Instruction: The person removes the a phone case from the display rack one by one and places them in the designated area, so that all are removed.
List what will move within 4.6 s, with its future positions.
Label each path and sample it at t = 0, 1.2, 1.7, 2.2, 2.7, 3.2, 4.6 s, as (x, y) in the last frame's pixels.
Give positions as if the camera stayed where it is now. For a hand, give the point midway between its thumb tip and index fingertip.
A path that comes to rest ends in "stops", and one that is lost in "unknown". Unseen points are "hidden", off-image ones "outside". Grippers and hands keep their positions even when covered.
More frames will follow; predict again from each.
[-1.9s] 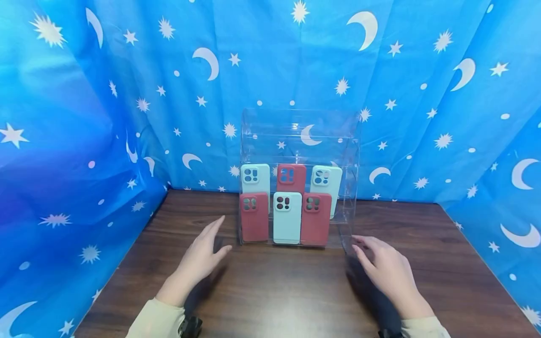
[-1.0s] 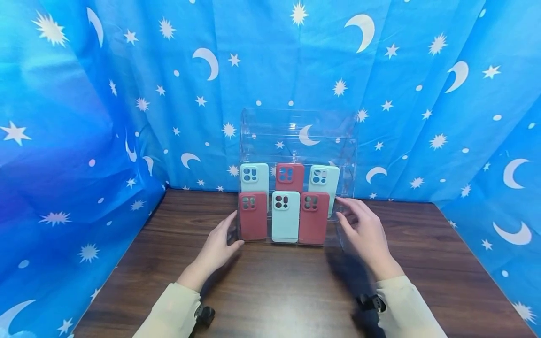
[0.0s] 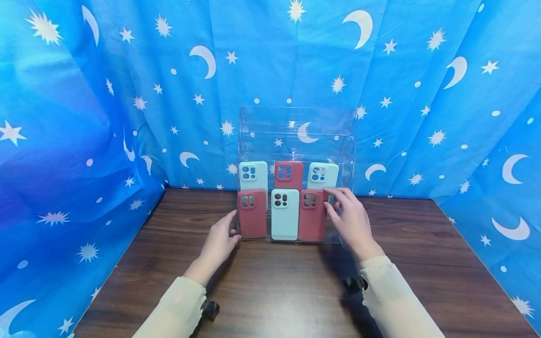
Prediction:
red phone case: (313, 216) (312, 216) (313, 216) (313, 216) (315, 215) (296, 225) (254, 287)
right hand: (328, 196) (327, 197) (328, 197) (330, 199) (330, 203) (315, 210) (272, 253)

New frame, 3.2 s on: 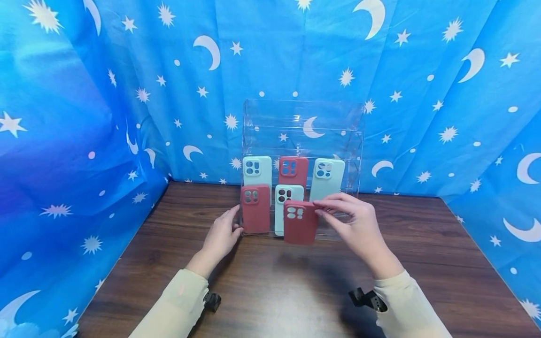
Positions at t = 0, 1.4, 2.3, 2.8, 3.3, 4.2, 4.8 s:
red phone case: (300, 223) (257, 283) stops
right hand: (320, 208) (275, 250) (275, 254) (276, 254) (281, 248) (298, 217) (309, 200)

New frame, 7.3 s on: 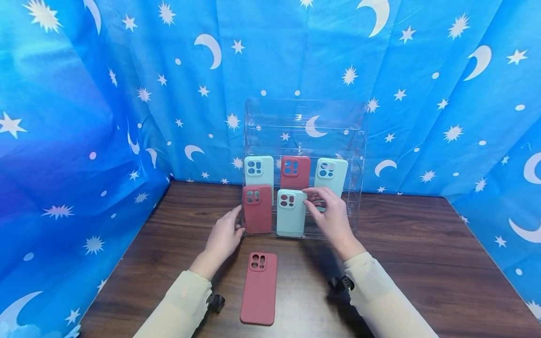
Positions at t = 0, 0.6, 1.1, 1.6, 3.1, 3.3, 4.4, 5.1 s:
mint green phone case: (291, 212) (292, 213) (292, 213) (293, 208) (295, 282) (294, 285) (292, 290) (292, 290)
right hand: (307, 196) (309, 198) (310, 198) (313, 194) (310, 249) (309, 253) (306, 259) (307, 253)

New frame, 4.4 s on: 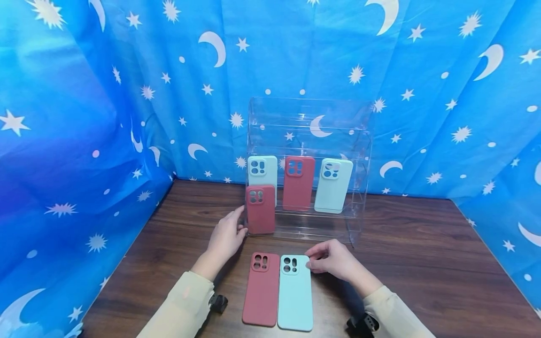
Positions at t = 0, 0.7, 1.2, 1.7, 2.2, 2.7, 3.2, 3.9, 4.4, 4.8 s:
right hand: (309, 261) (310, 254) (307, 256) (301, 248) (285, 228) (280, 207) (277, 190) (274, 193) (274, 196) (276, 198)

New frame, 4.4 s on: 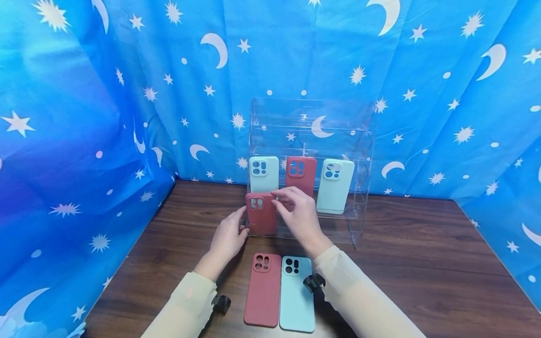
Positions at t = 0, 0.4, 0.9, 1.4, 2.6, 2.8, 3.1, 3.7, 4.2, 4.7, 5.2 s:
red phone case: (261, 214) (262, 213) (271, 206) (283, 207) (325, 269) (329, 280) (333, 291) (331, 293) stops
right hand: (276, 196) (277, 199) (289, 195) (305, 194) (340, 236) (343, 245) (346, 255) (343, 259) (342, 262) (343, 261) (344, 248)

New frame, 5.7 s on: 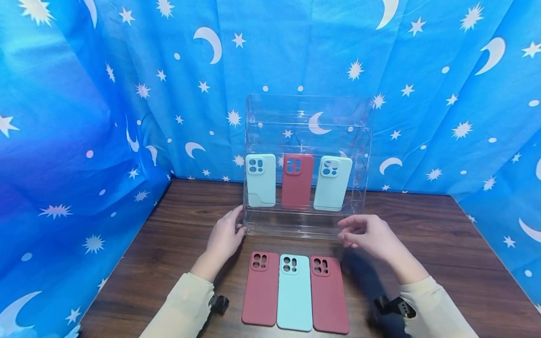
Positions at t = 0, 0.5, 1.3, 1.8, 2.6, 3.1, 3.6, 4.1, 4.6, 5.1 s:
mint green phone case: (332, 183) (332, 183) (332, 183) (332, 183) (333, 184) (334, 185) (333, 185) (336, 181) (335, 184) (339, 204)
right hand: (342, 230) (353, 191) (358, 158) (353, 161) (353, 163) (356, 165) (357, 166) (361, 163) (362, 167) (365, 184)

